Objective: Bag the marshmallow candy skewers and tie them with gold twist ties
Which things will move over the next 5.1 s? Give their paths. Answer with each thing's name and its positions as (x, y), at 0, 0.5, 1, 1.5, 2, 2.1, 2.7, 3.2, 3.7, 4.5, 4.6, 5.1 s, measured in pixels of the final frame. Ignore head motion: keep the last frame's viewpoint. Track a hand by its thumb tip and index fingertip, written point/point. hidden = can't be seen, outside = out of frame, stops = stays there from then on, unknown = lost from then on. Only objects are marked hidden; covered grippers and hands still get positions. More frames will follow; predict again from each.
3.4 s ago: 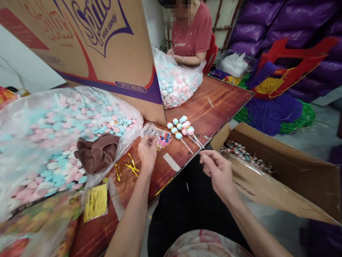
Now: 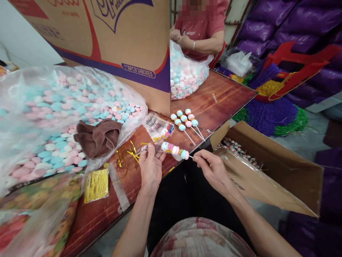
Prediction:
pastel marshmallow skewer: (176, 151) (173, 152) (174, 152) (172, 152) (168, 152) (167, 151) (161, 147) (163, 142) (149, 147) (103, 175) (103, 172) (109, 163)
clear printed candy bag: (154, 147) (152, 144) (155, 141) (157, 141) (161, 144) (161, 143) (161, 146) (163, 142) (151, 148) (104, 170) (105, 168) (110, 160)
left hand: (154, 141)/(155, 146) (156, 141)/(158, 142) (164, 144)/(166, 143) (165, 145)/(169, 143) (156, 140)/(163, 141) (161, 141)/(165, 143) (168, 147)/(170, 149) (175, 157)/(173, 168) (159, 152)/(164, 152) (116, 186)/(122, 179) (111, 184)/(117, 183) (113, 175)/(116, 180)
right hand: (196, 155)/(196, 163) (194, 158)/(193, 164) (188, 164)/(189, 170) (186, 163)/(185, 169) (183, 162)/(181, 168) (179, 162)/(178, 168) (177, 166)/(180, 176) (176, 160)/(177, 169) (167, 167)/(168, 175) (125, 192)/(129, 208) (132, 186)/(135, 195) (142, 153)/(140, 155)

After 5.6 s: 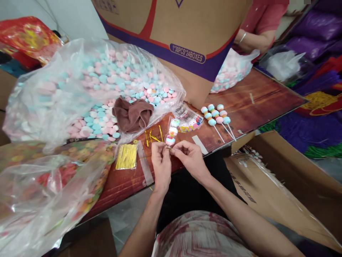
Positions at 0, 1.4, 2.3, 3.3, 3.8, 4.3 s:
pastel marshmallow skewer: (173, 132) (196, 135) (203, 129) (311, 151) hidden hidden
clear printed candy bag: (173, 131) (197, 133) (203, 127) (311, 153) hidden hidden
gold twist tie: (170, 148) (189, 149) (200, 148) (314, 143) hidden hidden
left hand: (169, 146)/(167, 147) (192, 150)/(191, 146) (192, 133)/(202, 140) (190, 118)/(189, 118) (187, 116)/(187, 116) (188, 115)/(188, 115)
right hand: (173, 150)/(174, 152) (190, 147)/(190, 147) (208, 146)/(204, 151) (271, 143)/(266, 140) (216, 145)/(213, 147) (207, 145)/(204, 150)

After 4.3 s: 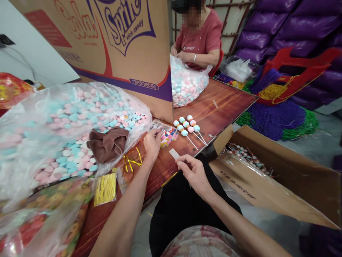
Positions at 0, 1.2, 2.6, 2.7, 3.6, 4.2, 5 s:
pastel marshmallow skewer: (180, 128) (180, 128) (184, 150) (184, 152) (179, 158) (177, 157) (174, 159)
clear printed candy bag: (164, 133) (164, 158) (158, 148) (157, 150) (158, 154) (156, 151) (154, 147)
left hand: (161, 133)/(162, 132) (169, 152)/(167, 156) (151, 146)/(153, 149) (153, 146)/(152, 149) (159, 149)/(160, 152) (159, 149)/(161, 149) (161, 151)/(164, 151)
right hand: (178, 160)/(177, 165) (173, 155)/(175, 161) (203, 156)/(199, 158) (203, 156)/(200, 159) (197, 161)/(196, 166) (194, 164)/(195, 170) (189, 168)/(190, 174)

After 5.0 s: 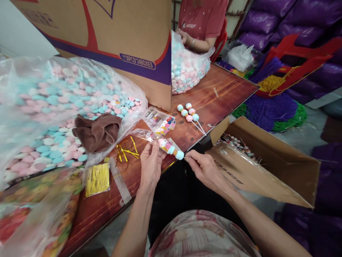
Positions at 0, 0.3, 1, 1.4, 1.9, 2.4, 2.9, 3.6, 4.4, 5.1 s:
pastel marshmallow skewer: (170, 148) (169, 150) (168, 150) (170, 152) (168, 150) (164, 148) (163, 150) (165, 152) (161, 148) (159, 149)
clear printed candy bag: (149, 136) (149, 138) (150, 138) (151, 144) (150, 141) (156, 140) (150, 141) (152, 145) (150, 141) (149, 141)
left hand: (157, 141)/(160, 141) (157, 140)/(158, 141) (158, 141)/(160, 143) (157, 139)/(162, 146) (161, 142)/(165, 143) (165, 142)/(170, 143) (153, 133)/(159, 139) (156, 137)/(164, 144) (147, 135)/(157, 139) (149, 136)/(158, 140)
right hand: (187, 158)/(187, 164) (184, 159)/(183, 164) (187, 156)/(184, 160) (190, 156)/(186, 159) (183, 160)/(181, 163) (176, 159)/(175, 165) (176, 159)/(178, 166) (179, 160)/(177, 163) (174, 158)/(173, 163) (171, 158)/(172, 165)

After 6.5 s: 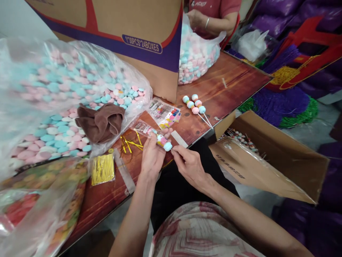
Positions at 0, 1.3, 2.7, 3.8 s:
pastel marshmallow skewer: (161, 141) (160, 138) (162, 132) (150, 133)
clear printed candy bag: (151, 133) (151, 130) (162, 132) (151, 133)
left hand: (155, 129)/(162, 131) (157, 130)/(164, 135) (168, 143)/(167, 150) (167, 143)/(171, 142)

